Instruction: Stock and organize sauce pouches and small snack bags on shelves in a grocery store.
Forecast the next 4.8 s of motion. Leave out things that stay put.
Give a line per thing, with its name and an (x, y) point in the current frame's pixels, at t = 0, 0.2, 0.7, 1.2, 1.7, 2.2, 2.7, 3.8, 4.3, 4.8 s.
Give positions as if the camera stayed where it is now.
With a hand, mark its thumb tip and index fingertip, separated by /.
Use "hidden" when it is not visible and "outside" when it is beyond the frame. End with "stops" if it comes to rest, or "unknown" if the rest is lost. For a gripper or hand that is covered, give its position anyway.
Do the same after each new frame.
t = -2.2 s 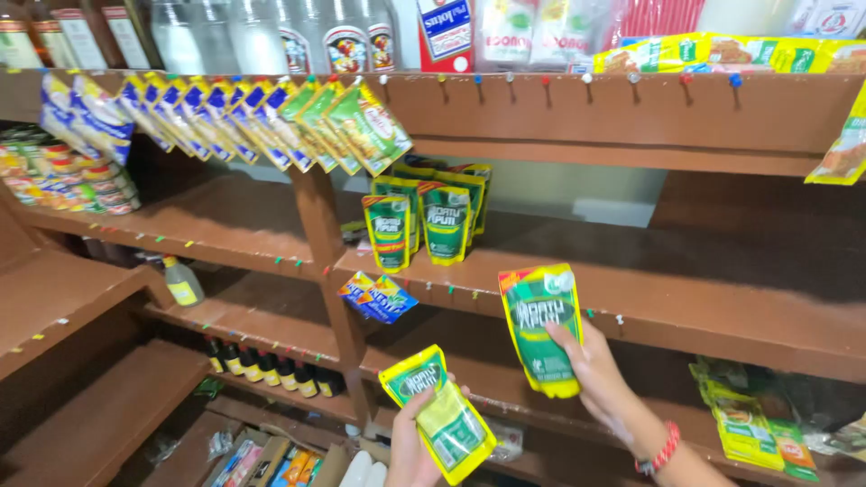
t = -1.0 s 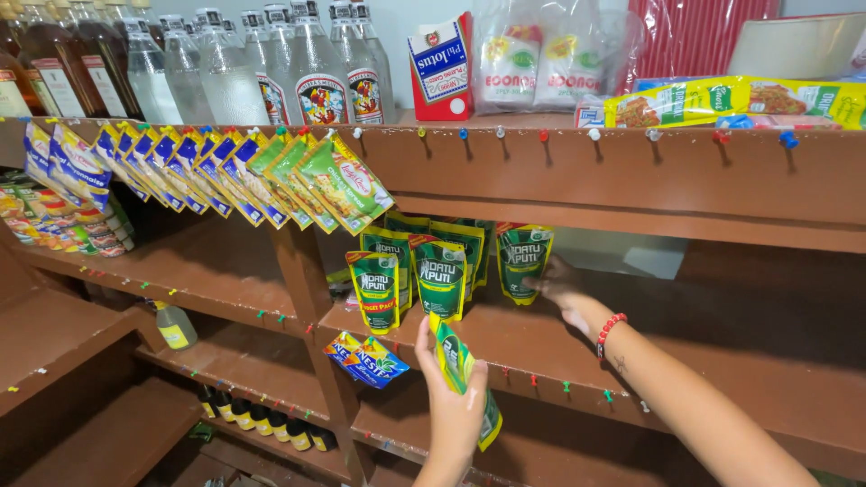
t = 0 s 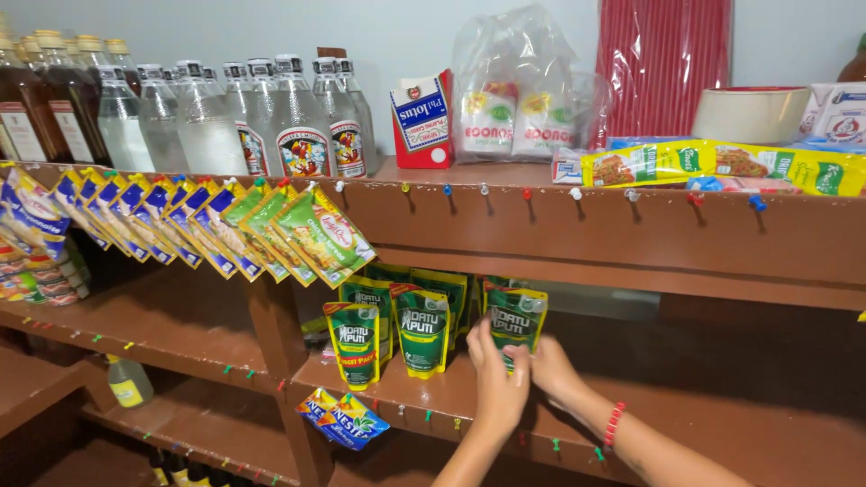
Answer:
green Datu Puti vinegar pouch: (513, 325) (497, 319) (497, 315) (499, 314) (501, 317) (485, 333) (485, 333) hidden hidden hidden
left hand: (522, 348)/(486, 315) (502, 363)/(485, 327) (504, 371)/(494, 337) (504, 379)/(498, 343) (500, 376)/(500, 346) (470, 459)/(483, 439) outside outside outside outside
right hand: (514, 344)/(508, 346) (492, 337)/(490, 331) (517, 333)/(518, 332) (530, 334)/(526, 325) (528, 340)/(524, 329) (524, 411)/(526, 393) outside outside outside outside

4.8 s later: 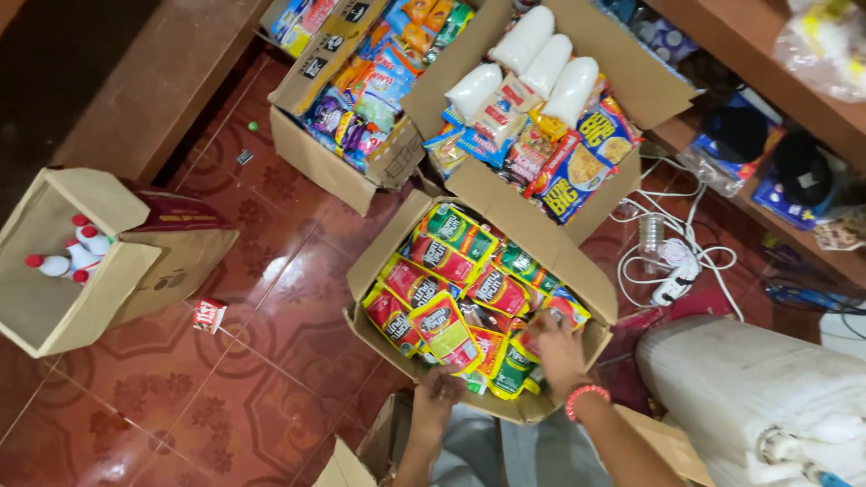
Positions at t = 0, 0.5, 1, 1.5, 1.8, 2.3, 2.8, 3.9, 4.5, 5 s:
green Datu Puti vinegar pouch: (513, 371) (513, 371) (513, 371) (503, 370) (499, 370) (496, 364) (475, 389) (430, 393) (435, 394) (433, 411)
left hand: (453, 380)/(458, 372) (457, 398)/(462, 383) (450, 400)/(456, 390) (443, 407)/(450, 384) (443, 402)/(449, 384) (477, 406)/(465, 366) (482, 376)/(484, 359) (435, 396)/(429, 383) (436, 397)/(431, 384) (431, 415)/(422, 395)
right hand: (544, 342)/(530, 327) (513, 365)/(499, 336) (515, 348)/(514, 335) (518, 336)/(520, 314) (514, 333)/(514, 323) (522, 378)/(515, 372) (474, 346)/(473, 344) (516, 385)/(489, 357) (510, 385)/(501, 361) (514, 373)/(505, 360)

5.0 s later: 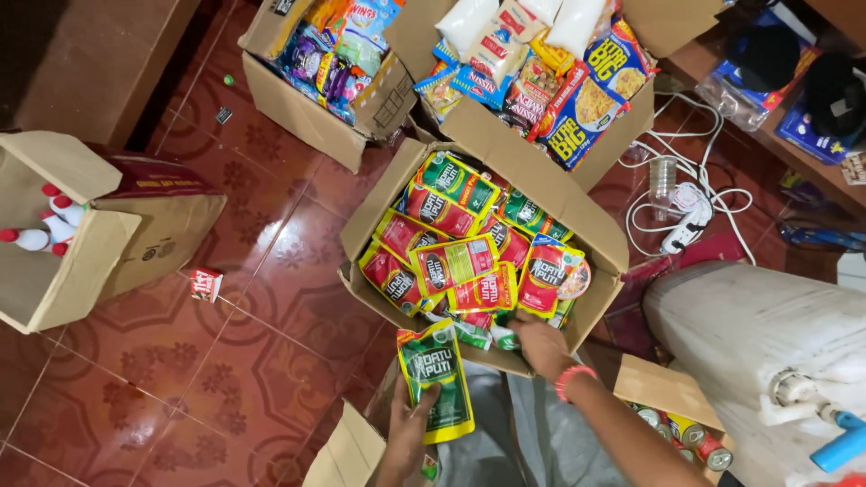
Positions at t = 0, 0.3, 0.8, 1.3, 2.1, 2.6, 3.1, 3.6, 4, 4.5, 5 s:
green Datu Puti vinegar pouch: (436, 381) (443, 381) (442, 388) (460, 407) hidden hidden hidden hidden hidden hidden hidden
white and green Silver Swan pouch: (506, 335) (530, 341) (475, 370) (507, 400) outside hidden hidden hidden hidden hidden hidden
left hand: (434, 385)/(424, 364) (445, 381)/(445, 367) (424, 368)/(441, 364) (437, 382)/(459, 371) outside unknown
right hand: (519, 339)/(509, 326) (529, 327)/(528, 317) (482, 389)/(463, 336) (499, 406)/(480, 358) unknown

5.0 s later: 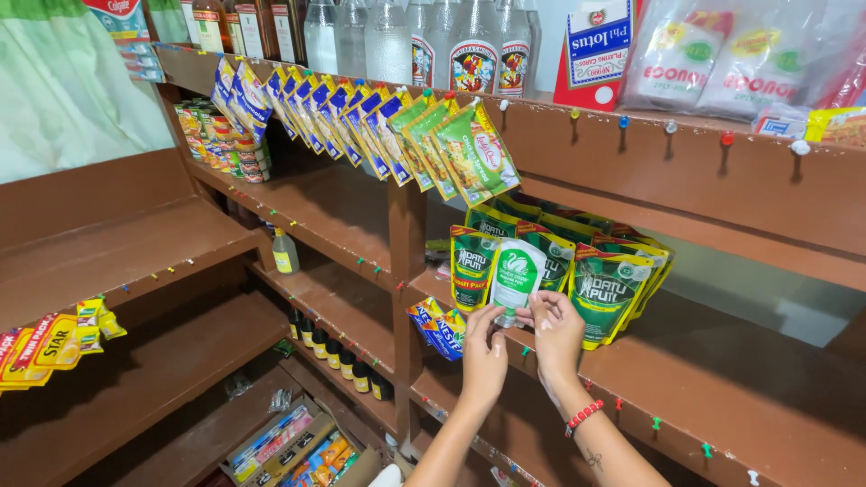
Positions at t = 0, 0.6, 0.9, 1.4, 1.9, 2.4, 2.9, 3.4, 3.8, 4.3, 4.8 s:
left hand: (498, 335)/(501, 310) (458, 401)/(462, 388) outside outside outside outside outside outside outside outside outside
right hand: (534, 296)/(532, 297) (485, 376)/(480, 378) outside outside outside outside outside outside outside outside outside

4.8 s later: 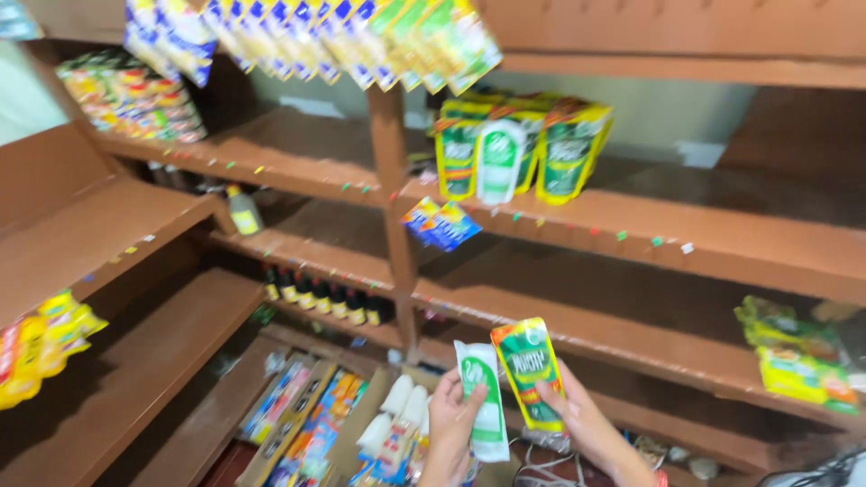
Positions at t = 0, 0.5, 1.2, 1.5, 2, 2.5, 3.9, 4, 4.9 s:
white and green Silver Swan pouch: (482, 402) (518, 303) (533, 265) (586, 218) (588, 187) (594, 189) hidden hidden hidden
small green Datu Puti Sulit Pack pouch: (530, 375) (593, 167) (585, 155) (585, 155) (565, 168) (566, 173) hidden hidden hidden
left hand: (484, 389)/(474, 372) (535, 281)/(514, 271) (555, 244)/(530, 234) (607, 205)/(586, 194) (565, 231)/(560, 202) (568, 244)/(571, 216) outside outside outside
right hand: (541, 382)/(533, 354) (580, 176)/(583, 168) (586, 194)/(593, 185) (600, 229)/(597, 220) (601, 191)/(601, 187) (592, 211)/(605, 200) outside outside outside

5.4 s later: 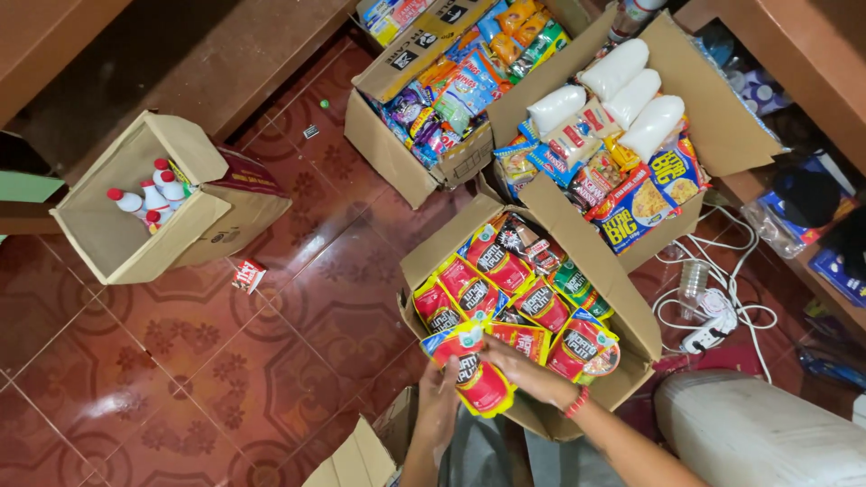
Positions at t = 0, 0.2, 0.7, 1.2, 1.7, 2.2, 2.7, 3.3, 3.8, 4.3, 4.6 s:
red Datu Puti soy sauce pouch: (470, 368) (458, 378) (447, 386) (478, 422) outside hidden hidden hidden hidden hidden hidden
red Datu Puti soy sauce pouch: (520, 341) (520, 341) (505, 345) (540, 343) outside hidden hidden hidden hidden hidden hidden
left hand: (453, 357)/(461, 348) (443, 364)/(449, 357) (432, 374)/(442, 372) (465, 396)/(476, 387) outside unknown
right hand: (485, 356)/(473, 332) (481, 320)/(471, 314) (486, 307)/(498, 302) (557, 334)/(538, 328) outside unknown

